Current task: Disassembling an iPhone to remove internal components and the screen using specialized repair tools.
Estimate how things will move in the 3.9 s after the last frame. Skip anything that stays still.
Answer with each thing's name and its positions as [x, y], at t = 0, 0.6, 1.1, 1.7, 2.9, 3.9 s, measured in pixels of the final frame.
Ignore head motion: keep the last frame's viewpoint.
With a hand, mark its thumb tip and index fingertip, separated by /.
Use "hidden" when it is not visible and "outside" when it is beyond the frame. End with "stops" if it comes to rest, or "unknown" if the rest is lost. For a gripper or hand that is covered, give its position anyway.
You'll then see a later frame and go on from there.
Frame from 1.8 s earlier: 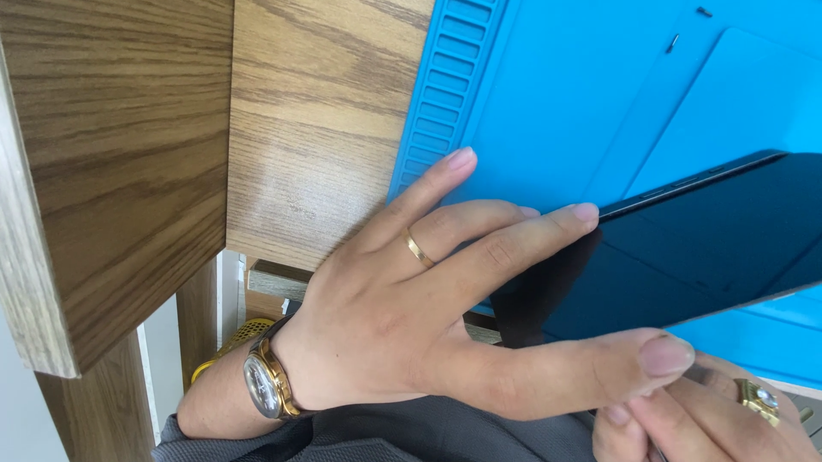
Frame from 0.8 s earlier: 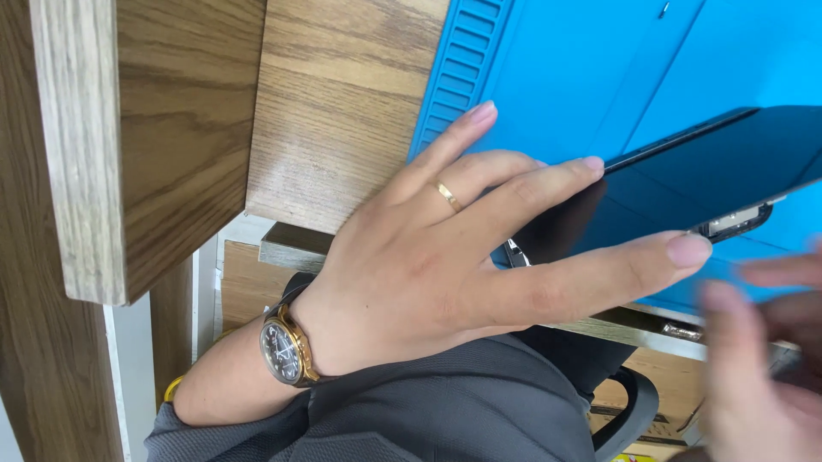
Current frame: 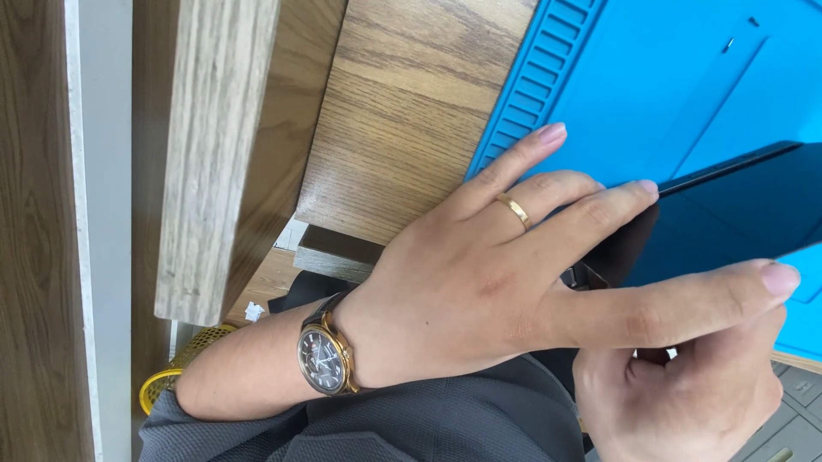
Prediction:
black iPhone with loosened screen: [713, 225] [712, 217] [715, 217] [725, 216] [733, 214] outside
white adhesive strip: hidden hidden hidden hidden [550, 380] outside
left hand: [584, 224]/[700, 265] [572, 219]/[706, 260] [583, 220]/[701, 251] [611, 234]/[739, 273] [686, 261]/[764, 272] [685, 357]/outside
right hand: [646, 282]/[729, 263] [694, 318]/[685, 311] [668, 281]/[647, 327] [596, 335]/[578, 341] [562, 404]/[531, 429] outside

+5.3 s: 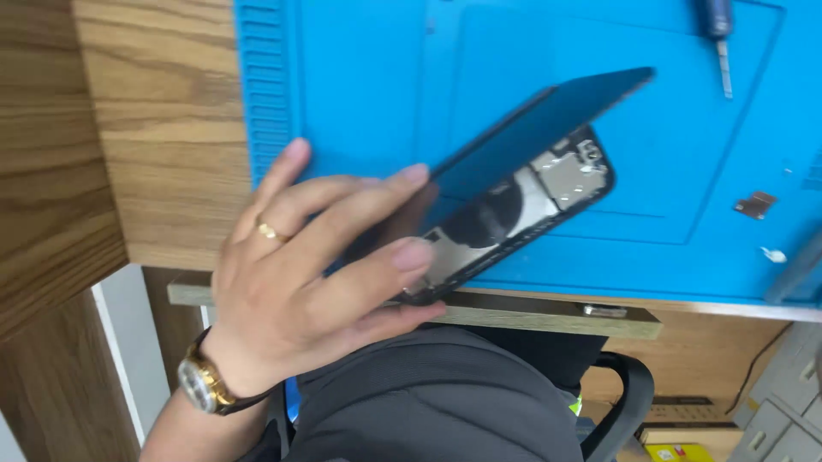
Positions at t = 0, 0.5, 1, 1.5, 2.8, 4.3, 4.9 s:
black iPhone with loosened screen: [495, 193] [456, 171] [484, 178] [498, 203] [513, 210] [460, 178] [463, 182]
white adhesive strip: hidden hidden outside [773, 282] outside [692, 227] [692, 227]
metal tweezers: [799, 269] [799, 269] [799, 269] [799, 269] [799, 269] [612, 296] [650, 276]
left hand: [452, 308]/[421, 242] [421, 251]/[399, 236] [445, 293]/[400, 223] [453, 336]/[444, 232] [462, 323]/[448, 256] [386, 280]/[401, 251] [398, 288]/[413, 250]

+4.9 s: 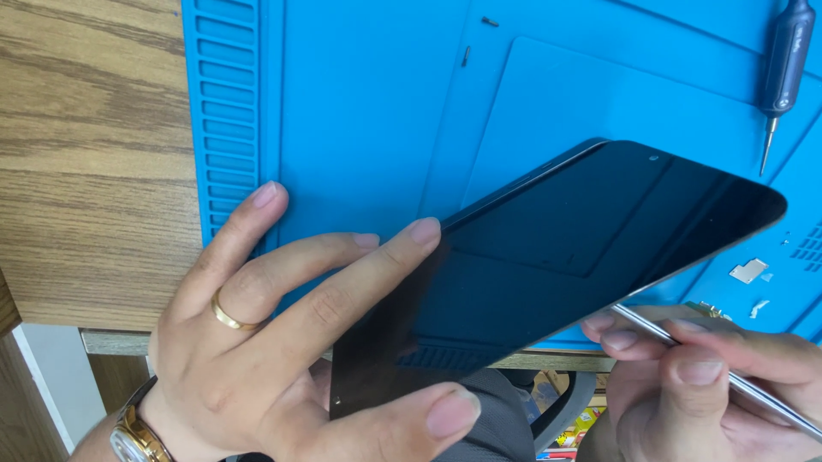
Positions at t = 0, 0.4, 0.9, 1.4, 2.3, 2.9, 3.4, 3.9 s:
metal tweezers: [713, 366] [652, 383] [666, 375] [649, 380] [656, 381] [683, 373] [710, 368] [709, 365]
left hand: [438, 418]/[473, 382] [451, 418]/[482, 381] [451, 406]/[476, 373] [445, 422]/[481, 387] [454, 413]/[486, 379] [469, 406]/[494, 366] [475, 400]/[481, 328] [462, 411]/[488, 370]
right hand: [692, 340]/[684, 308] [602, 332]/[612, 310] [632, 328]/[648, 321] [603, 325]/[630, 318] [611, 324]/[638, 316] [635, 305]/[656, 308] [665, 302]/[661, 300] [663, 302]/[662, 295]

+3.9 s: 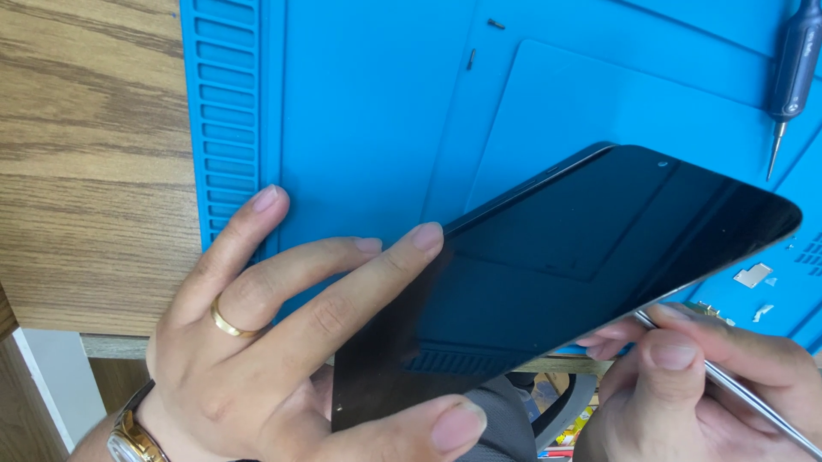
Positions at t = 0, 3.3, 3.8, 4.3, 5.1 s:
black iPhone with loosened screen: [543, 280] hidden hidden outside [707, 378]
metal tweezers: [709, 370] hidden hidden hidden outside

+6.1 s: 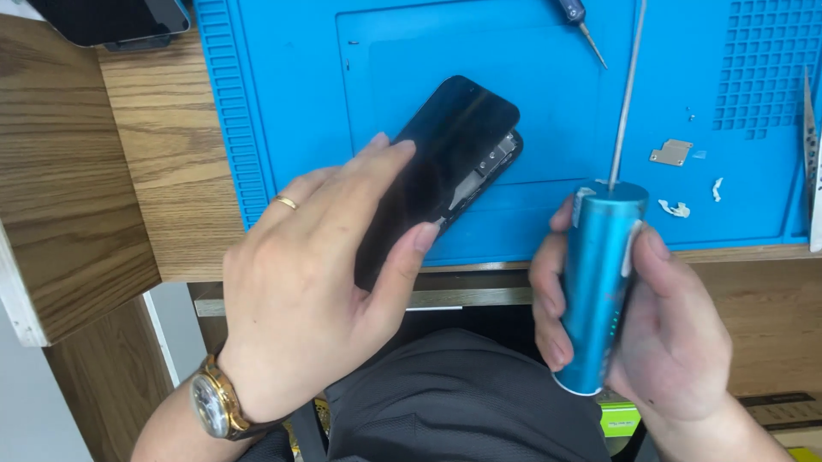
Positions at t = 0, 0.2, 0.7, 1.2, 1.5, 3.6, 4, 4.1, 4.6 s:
black iPhone with loosened screen: [430, 180] [411, 177] [378, 137] [374, 132] [393, 148] [398, 155] [396, 145] [397, 148] [385, 143]
teal rotary glue remover tool: [597, 285] [642, 306] [642, 313] [639, 319] [605, 300] [727, 339] [753, 360] [746, 352] [683, 311]
left hand: [427, 225]/[405, 149] [370, 219]/[373, 149] [255, 185]/[323, 149] [266, 188]/[318, 148] [355, 196]/[326, 138] [344, 194]/[337, 149] [344, 192]/[339, 150] [345, 192]/[339, 149] [335, 204]/[324, 155]
right hand: [648, 230]/[553, 235] [640, 294]/[606, 310] [597, 320]/[641, 265] [599, 331]/[652, 283] [570, 309]/[609, 270] [684, 361]/[719, 304] [779, 370]/[738, 350] [795, 356]/[738, 332] [643, 330]/[679, 259]

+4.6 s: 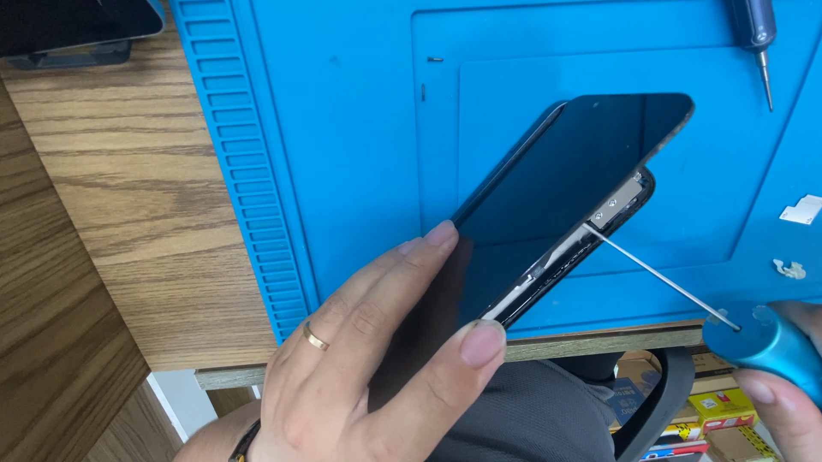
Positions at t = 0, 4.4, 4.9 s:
black iPhone with loosened screen: [533, 234] outside hidden
teal rotary glue remover tool: [771, 353] [814, 428] outside
left hand: [478, 351]/[485, 299] [519, 458]/[522, 422] unknown
right hand: [723, 372]/[762, 290] outside/[742, 382] outside

